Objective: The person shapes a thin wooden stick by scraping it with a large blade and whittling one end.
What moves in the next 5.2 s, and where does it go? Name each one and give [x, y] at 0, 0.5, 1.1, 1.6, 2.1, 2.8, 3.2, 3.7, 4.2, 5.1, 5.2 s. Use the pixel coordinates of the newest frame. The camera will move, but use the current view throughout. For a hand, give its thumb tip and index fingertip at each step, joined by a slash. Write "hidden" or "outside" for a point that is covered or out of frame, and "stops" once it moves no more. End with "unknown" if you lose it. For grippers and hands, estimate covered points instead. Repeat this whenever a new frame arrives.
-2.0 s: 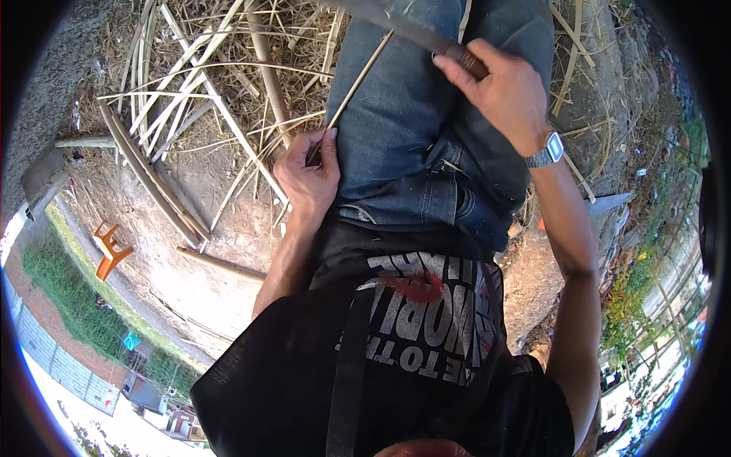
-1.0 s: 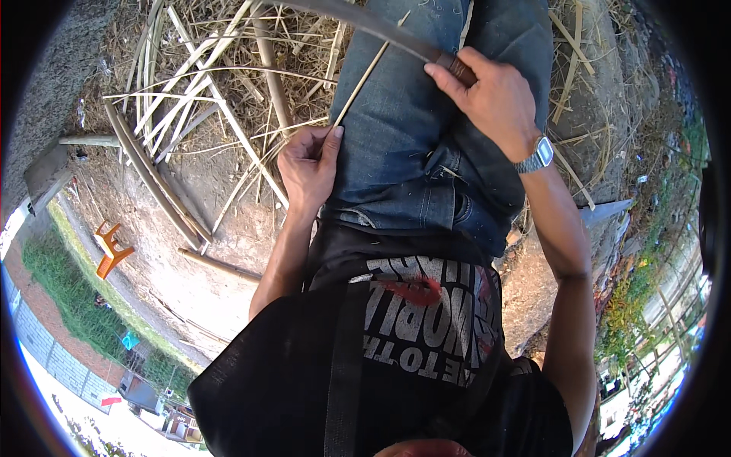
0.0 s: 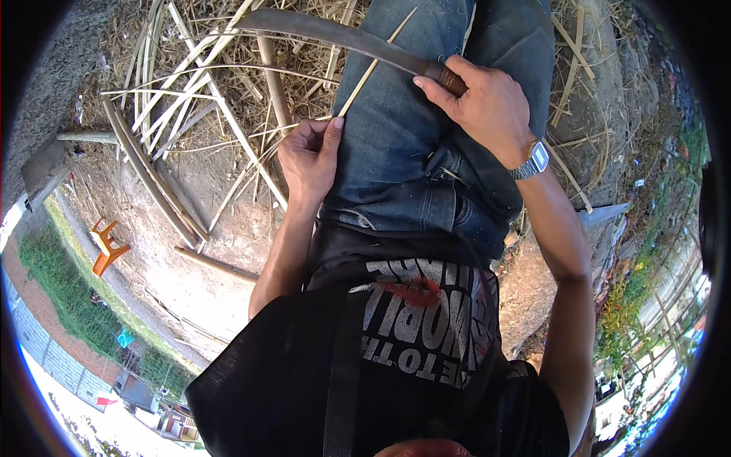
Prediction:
machete with wooden handle: [368, 45] [357, 57] [404, 14] [391, 21] [387, 18] [394, 18] [375, 44] [368, 52] [359, 56] [376, 35] [379, 35]
thin pointed wooden stick: [358, 89] [354, 98] [349, 106] [353, 100] [352, 99] [358, 101] [357, 102] [353, 106] [353, 107] [348, 117] [332, 129]
left hand: [336, 118]/[333, 130] [335, 125]/[333, 137] [326, 143]/[322, 154] [331, 132]/[325, 140] [329, 134]/[322, 144] [333, 132]/[326, 142] [331, 131]/[325, 144] [325, 140]/[320, 154] [326, 137]/[322, 158] [318, 150]/[317, 169] [307, 163]/[308, 180]
right hand: [418, 86]/[455, 79] [424, 89]/[463, 84] [452, 58]/[489, 65] [443, 72]/[479, 75] [449, 54]/[485, 59] [442, 64]/[480, 70] [429, 88]/[467, 88] [425, 90]/[460, 86] [417, 96]/[453, 89] [428, 79]/[463, 79] [432, 74]/[469, 80]

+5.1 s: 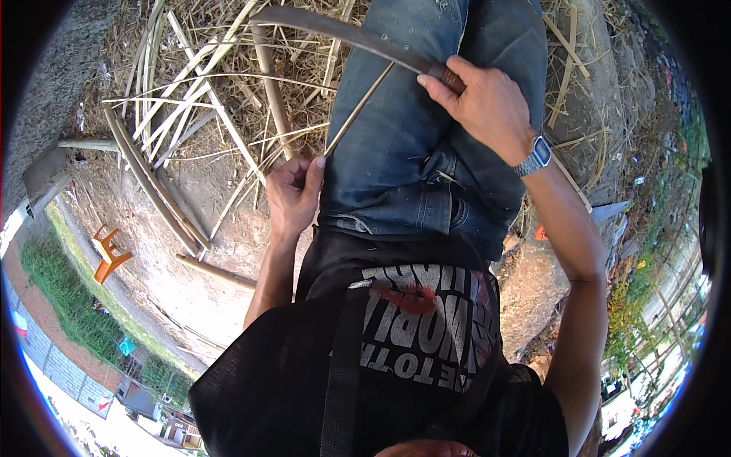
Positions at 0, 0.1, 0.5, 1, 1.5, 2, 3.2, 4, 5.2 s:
machete with wooden handle: [371, 42] [374, 42] [347, 63] [359, 50] [355, 61] [385, 27] [365, 54] [371, 57] [378, 41]
thin pointed wooden stick: [346, 123] [330, 135] [349, 119] [328, 144] [351, 124] [337, 127] [298, 175] [345, 127] [316, 166]
left hand: [317, 156]/[315, 175] [306, 169]/[307, 186] [320, 148]/[329, 168] [302, 176]/[309, 194] [323, 145]/[325, 171] [312, 164]/[321, 184] [284, 206]/[290, 226] [321, 155]/[327, 186] [299, 204]/[314, 228]
right hand: [422, 84]/[458, 84] [427, 79]/[464, 84] [406, 103]/[445, 99] [414, 87]/[449, 84] [410, 94]/[448, 92] [429, 76]/[464, 88] [414, 91]/[445, 85] [428, 98]/[467, 105] [429, 74]/[466, 95]

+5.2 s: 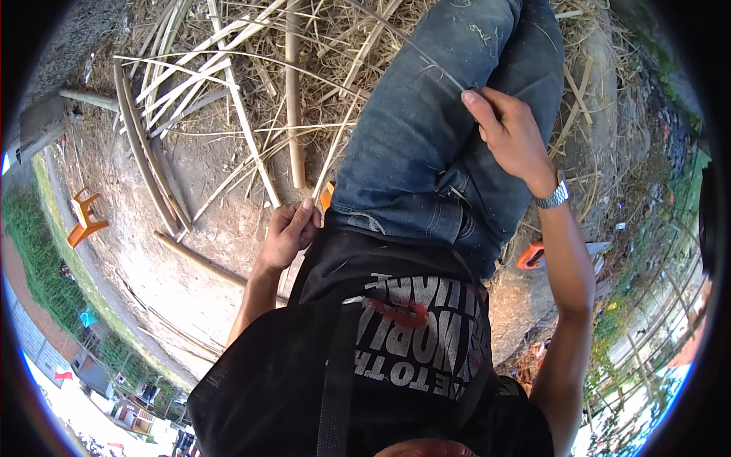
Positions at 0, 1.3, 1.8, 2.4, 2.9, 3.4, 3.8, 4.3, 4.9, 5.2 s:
machete with wooden handle: [420, 53] [462, 13] [402, 56] [397, 53] [406, 52] [406, 52] [399, 63] [391, 64] [391, 65] [398, 65]
thin pointed wooden stick: [329, 161] [410, 66] [399, 87] [382, 100] [383, 104] [360, 113] [386, 105] [378, 107] [379, 111] [386, 109]
left hand: [306, 196]/[316, 223] [398, 84]/[404, 95] [385, 106]/[389, 105] [366, 125]/[367, 119] [364, 128]/[366, 125] [343, 137]/[348, 145] [368, 118]/[370, 135] [359, 125]/[360, 137] [357, 123]/[361, 146] [365, 120]/[368, 143]
right hand: [464, 94]/[488, 119] [497, 94]/[514, 110] [450, 104]/[479, 101] [453, 106]/[479, 113] [453, 101]/[480, 112] [453, 101]/[476, 110] [447, 108]/[472, 112] [444, 112]/[472, 119] [450, 117]/[476, 121] [451, 112]/[479, 116]

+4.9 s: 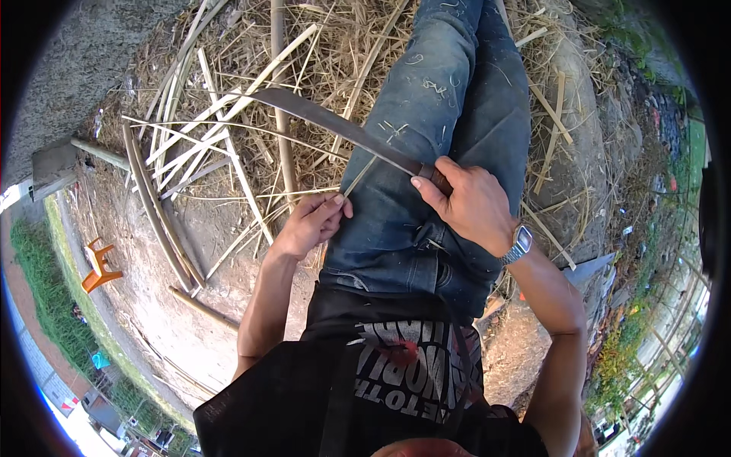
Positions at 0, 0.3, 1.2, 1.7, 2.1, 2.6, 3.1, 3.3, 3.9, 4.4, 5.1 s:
machete with wooden handle: [361, 138] [369, 135] [367, 141] [375, 137] [371, 144] [369, 150] [375, 126] [380, 128] [378, 135] [433, 79] [433, 109]
thin pointed wooden stick: [358, 179] [364, 177] [361, 177] [328, 194] [360, 175] [357, 182] [351, 181] [360, 176] [341, 191] [367, 222] [354, 171]
left hand: [339, 193]/[345, 213] [346, 189]/[351, 209] [350, 194]/[350, 204] [317, 219]/[315, 222] [344, 191]/[347, 204] [342, 197]/[344, 214] [333, 203]/[337, 222] [341, 195]/[344, 214] [325, 214]/[327, 231] [340, 233]/[347, 264] [343, 180]/[358, 198]
right hand: [416, 180]/[446, 177] [421, 172]/[450, 169] [418, 180]/[447, 177] [425, 175]/[453, 172] [423, 185]/[452, 184] [422, 188]/[449, 179] [430, 173]/[458, 180] [432, 179]/[460, 184] [427, 176]/[452, 173] [410, 156]/[435, 175] [443, 137]/[448, 161]

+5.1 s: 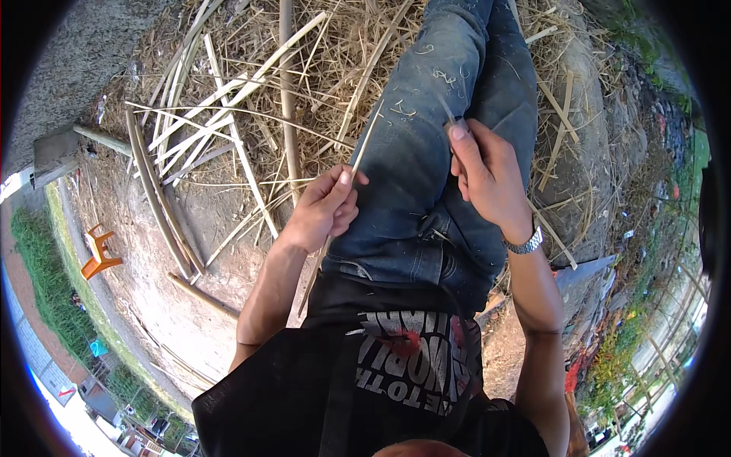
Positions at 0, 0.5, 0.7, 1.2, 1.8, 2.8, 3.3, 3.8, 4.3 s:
machete with wooden handle: [440, 97] [381, 131] [390, 120] [378, 134] [373, 137] [379, 142] [378, 130] [383, 137] [466, 79]
thin pointed wooden stick: [359, 158] [371, 156] [368, 166] [368, 167] [362, 173] [366, 172] [352, 174] [339, 182] [379, 186]
left hand: [347, 167]/[362, 185] [363, 165]/[368, 181] [357, 184]/[359, 199] [358, 183]/[358, 191] [348, 186]/[353, 205] [355, 189]/[353, 202] [338, 197]/[337, 201] [330, 204]/[329, 204] [358, 202]/[359, 194]
right hand: [450, 125]/[454, 150] [435, 178]/[462, 173] [443, 168]/[471, 164] [434, 182]/[460, 177] [432, 186]/[458, 179] [433, 185]/[459, 179] [436, 183]/[462, 178] [438, 181]/[462, 177] [444, 151]/[459, 163]

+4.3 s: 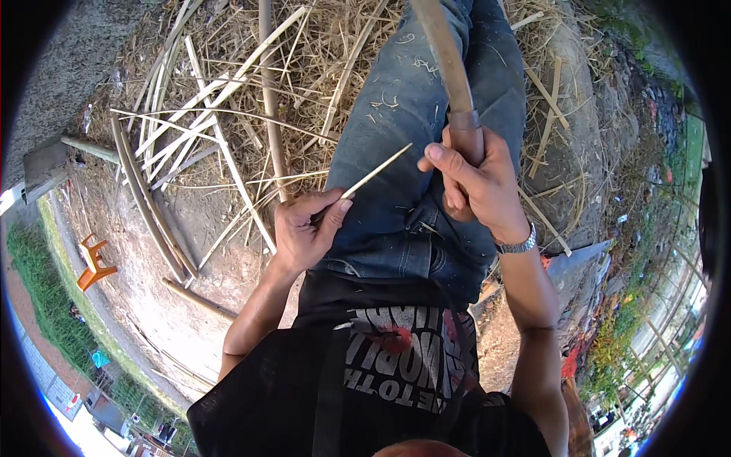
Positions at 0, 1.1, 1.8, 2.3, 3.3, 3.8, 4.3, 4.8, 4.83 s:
machete with wooden handle: [450, 66] [476, 43] [366, 122] [373, 121] [375, 126] [367, 134] [376, 134] [366, 144] [367, 144]
thin pointed wooden stick: [364, 181] [370, 154] [359, 153] [308, 182] [319, 185] [345, 164] [336, 186] [347, 172] [348, 172]
left hand: [343, 197]/[344, 189] [348, 173]/[372, 192] [349, 165]/[351, 184] [299, 207]/[306, 226] [308, 203]/[313, 228] [333, 184]/[331, 200] [319, 208]/[318, 218] [331, 188]/[334, 212] [333, 185]/[335, 210]
right hand: [429, 142]/[446, 154] [444, 116]/[455, 128] [419, 173]/[443, 167] [421, 162]/[446, 161] [427, 166]/[451, 167] [427, 182]/[450, 187] [427, 181]/[452, 173] [422, 191]/[445, 188] [421, 193]/[445, 188]

